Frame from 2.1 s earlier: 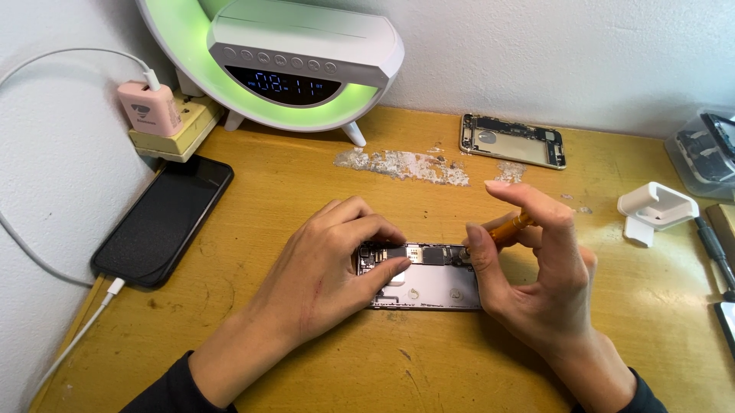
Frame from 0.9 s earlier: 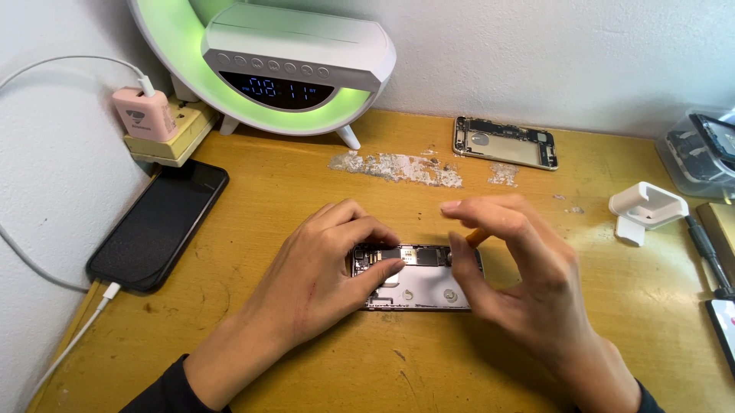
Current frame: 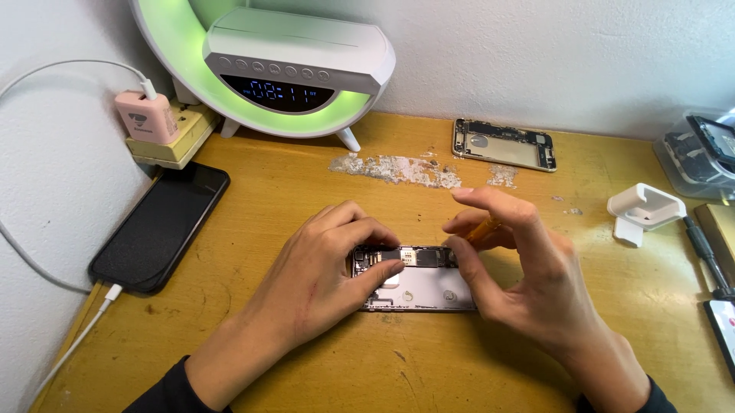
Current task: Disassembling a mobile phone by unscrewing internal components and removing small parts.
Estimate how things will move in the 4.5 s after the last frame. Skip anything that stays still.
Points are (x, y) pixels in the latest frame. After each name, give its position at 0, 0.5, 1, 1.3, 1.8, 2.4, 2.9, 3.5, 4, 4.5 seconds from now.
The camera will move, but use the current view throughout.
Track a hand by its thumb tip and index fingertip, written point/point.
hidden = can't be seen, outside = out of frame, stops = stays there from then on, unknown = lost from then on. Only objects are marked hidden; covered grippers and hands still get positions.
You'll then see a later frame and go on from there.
gold precision screwdriver: (478, 233) (470, 236) (500, 211) (475, 212) (469, 214) (479, 230) (478, 233) (473, 235) (472, 235) (503, 213)
left hand: (398, 267)/(394, 248) (398, 267)/(394, 248) (398, 267)/(393, 246) (399, 267)/(392, 247) (399, 269)/(391, 247) (406, 269)/(404, 248) (406, 269)/(405, 259) (407, 271)/(405, 259) (406, 268)/(402, 255) (400, 267)/(395, 243)
right hand: (455, 245)/(464, 193) (451, 248)/(454, 210) (469, 224)/(517, 160) (447, 225)/(490, 200) (448, 228)/(484, 204) (447, 241)/(494, 187) (446, 245)/(490, 190) (443, 248)/(484, 191) (444, 248)/(488, 191) (475, 220)/(528, 166)

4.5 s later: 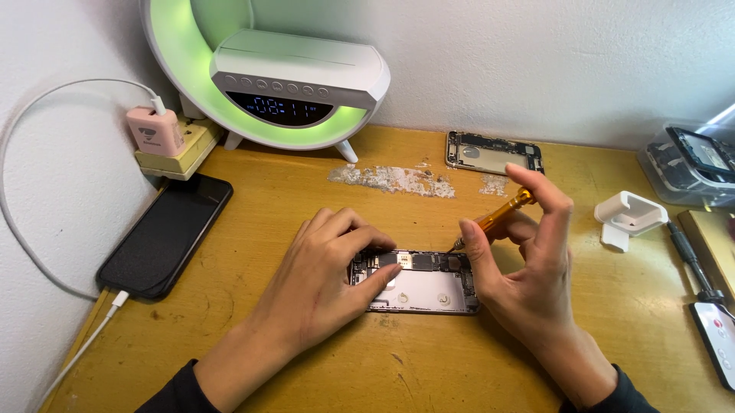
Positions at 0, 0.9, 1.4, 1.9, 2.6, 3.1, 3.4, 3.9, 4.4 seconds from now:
gold precision screwdriver: (493, 219) (483, 219) (466, 220) (461, 230) (466, 228) (466, 228) (473, 222) (465, 225) (466, 224)
right hand: (467, 226)/(514, 175) (459, 227)/(500, 176) (453, 234)/(465, 181) (435, 241)/(456, 192) (441, 236)/(461, 191) (440, 236)/(461, 194) (456, 227)/(491, 184) (446, 233)/(470, 217) (450, 231)/(470, 201)

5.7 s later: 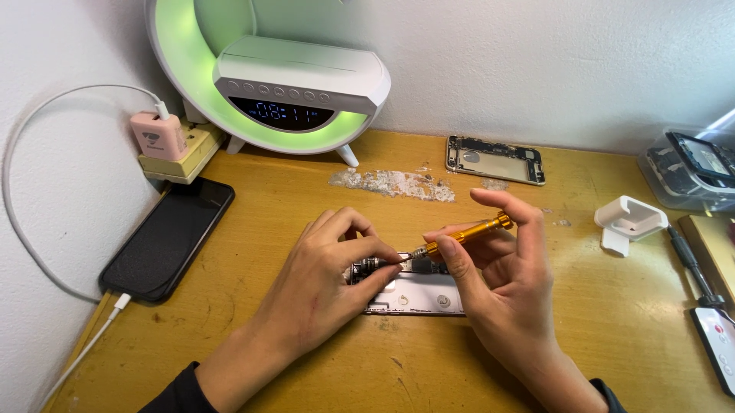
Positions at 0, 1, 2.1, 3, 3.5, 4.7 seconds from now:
gold precision screwdriver: (459, 236) (455, 243) (454, 243) (478, 234) (478, 235) (469, 244)
left hand: (398, 272)/(397, 262) (397, 273)/(394, 263) (395, 275)/(393, 264) (389, 269)/(384, 250) (390, 268)/(383, 251) (413, 287)/(408, 276)
right hand: (443, 244)/(474, 197) (434, 257)/(461, 208) (434, 255)/(460, 210) (460, 238)/(485, 195) (461, 238)/(482, 198) (448, 251)/(487, 202)

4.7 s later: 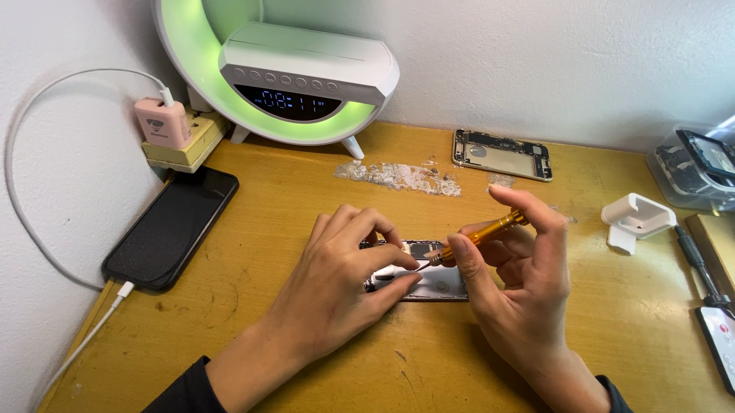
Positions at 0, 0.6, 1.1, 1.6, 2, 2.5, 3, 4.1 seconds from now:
left hand: (418, 280)/(413, 269) (416, 281)/(414, 271) (417, 281)/(412, 272) (416, 280)/(413, 272) (416, 280)/(412, 273) (417, 285)/(414, 259) (409, 276)/(403, 247) (409, 278)/(403, 250)
right hand: (455, 244)/(496, 196) (453, 247)/(495, 197) (449, 250)/(494, 201) (449, 254)/(493, 206) (441, 259)/(487, 209) (444, 255)/(489, 208) (464, 232)/(500, 195) (458, 235)/(472, 188)

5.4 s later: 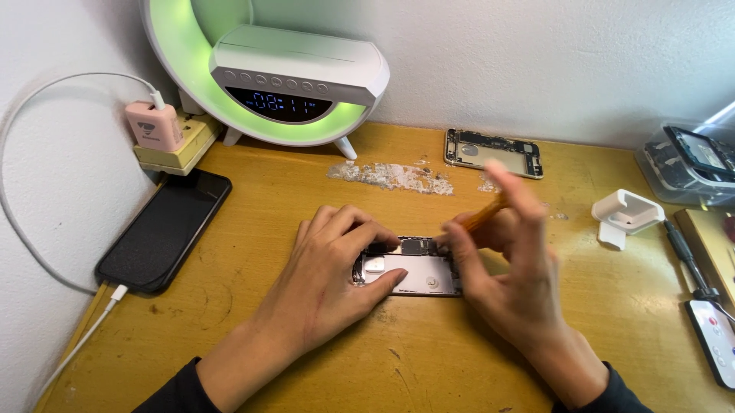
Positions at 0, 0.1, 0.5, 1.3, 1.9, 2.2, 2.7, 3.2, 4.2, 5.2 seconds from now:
gold precision screwdriver: (478, 218) (497, 211) (487, 218) (470, 237) (475, 232) (473, 233) (476, 232) (480, 229) stops
opened phone with silver interior and logic board: (409, 266) (407, 265) (394, 255) (392, 253) (394, 253) stops
left hand: (402, 276)/(394, 250) (399, 272)/(392, 246) (383, 254)/(378, 233) (380, 251)/(376, 232) (388, 258)/(386, 231) (390, 258)/(389, 231) (392, 260)/(391, 231) (393, 262)/(389, 232) (394, 260)/(391, 237) (391, 259)/(392, 238)
right hand: (450, 232)/(495, 168) (470, 219)/(530, 158) (461, 224)/(502, 167) (440, 241)/(471, 198) (452, 241)/(474, 193) (451, 237)/(471, 196) (456, 236)/(471, 195) (464, 237)/(482, 188) (452, 234)/(482, 191) (469, 232)/(491, 182)

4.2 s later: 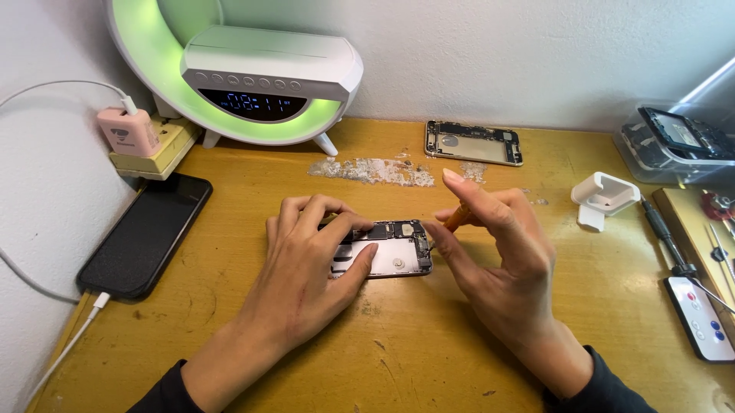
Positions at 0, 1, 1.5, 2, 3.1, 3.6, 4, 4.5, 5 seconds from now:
left hand: (375, 253)/(372, 231) (372, 252)/(373, 232) (373, 254)/(376, 234) (407, 288)/(403, 264) (388, 272)/(380, 268) (387, 269)/(369, 264) stops
right hand: (429, 224)/(453, 179) (445, 221)/(462, 170) (433, 224)/(461, 165) (432, 240)/(488, 171) (437, 223)/(465, 168) (435, 224)/(460, 171) (418, 234)/(442, 189) (422, 233)/(442, 184) (428, 232)/(455, 180)

